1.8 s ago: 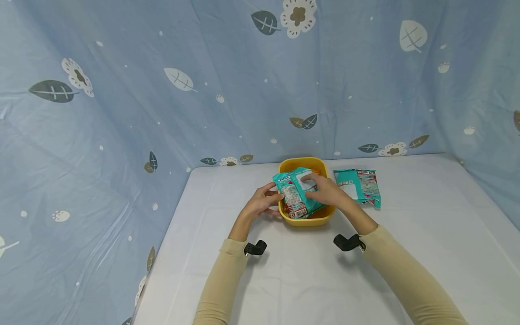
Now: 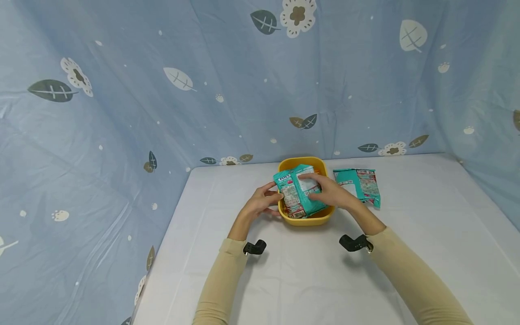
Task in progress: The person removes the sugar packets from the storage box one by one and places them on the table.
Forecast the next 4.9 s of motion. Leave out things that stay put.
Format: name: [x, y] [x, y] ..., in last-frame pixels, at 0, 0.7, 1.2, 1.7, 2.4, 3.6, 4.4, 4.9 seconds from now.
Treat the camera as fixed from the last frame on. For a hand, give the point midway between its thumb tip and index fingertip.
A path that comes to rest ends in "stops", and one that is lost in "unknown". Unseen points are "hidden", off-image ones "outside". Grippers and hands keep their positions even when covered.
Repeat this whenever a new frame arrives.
teal candy packet: [300, 190] [304, 191] [306, 191] [306, 191] [308, 189] [315, 186] [330, 181] [339, 179]
right hand: [302, 187] [306, 183] [306, 181] [306, 181] [307, 178] [315, 174] [331, 168] [340, 165]

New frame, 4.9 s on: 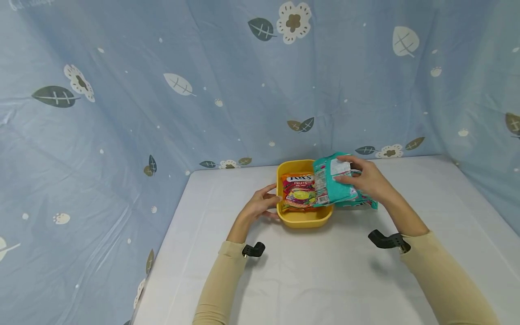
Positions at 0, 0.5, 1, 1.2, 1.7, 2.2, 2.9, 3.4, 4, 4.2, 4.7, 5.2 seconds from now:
teal candy packet: [336, 181] [347, 180] [358, 180] [363, 180] [377, 178] [389, 179] [396, 180] [400, 183] [399, 188] [399, 189] stops
right hand: [337, 167] [351, 166] [363, 165] [370, 164] [384, 164] [396, 165] [404, 165] [409, 167] [407, 172] [408, 173] [407, 175] [409, 179]

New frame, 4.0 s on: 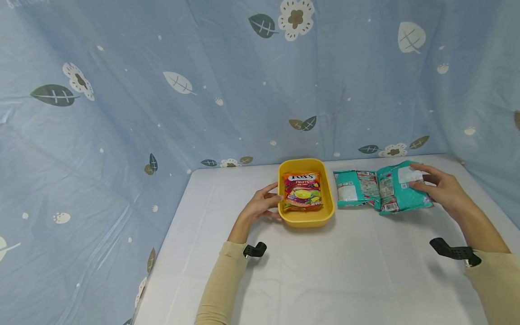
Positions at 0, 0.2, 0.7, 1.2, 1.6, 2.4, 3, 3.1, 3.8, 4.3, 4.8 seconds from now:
right hand: [411, 172] [412, 173] [411, 175] [413, 179] [417, 184] [417, 187] [413, 192] [413, 192] [416, 196] [417, 196] [413, 192]

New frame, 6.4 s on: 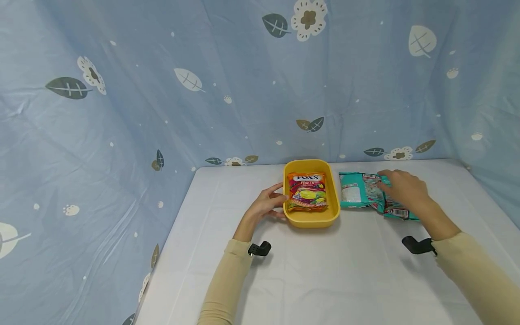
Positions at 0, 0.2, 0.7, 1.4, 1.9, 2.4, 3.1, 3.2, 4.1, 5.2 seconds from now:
right hand: [380, 180] [375, 179] [360, 176] [343, 173] [329, 175] [318, 175] [311, 179] [310, 181] [307, 183] [308, 185]

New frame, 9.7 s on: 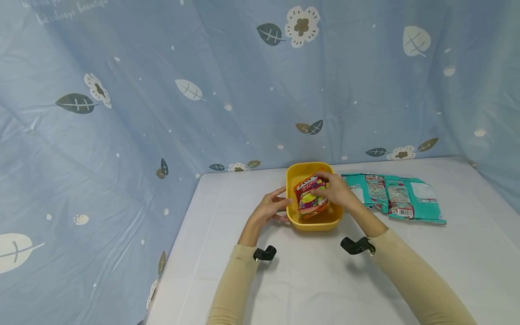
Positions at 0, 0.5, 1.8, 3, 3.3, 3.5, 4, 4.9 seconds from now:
orange and red Fox's Fruits candy packet: [313, 195] [321, 192] [348, 189] [369, 205] [372, 214] [370, 219] [370, 228] [369, 235]
right hand: [312, 183] [322, 178] [354, 174] [380, 191] [383, 199] [382, 204] [381, 216] [380, 226]

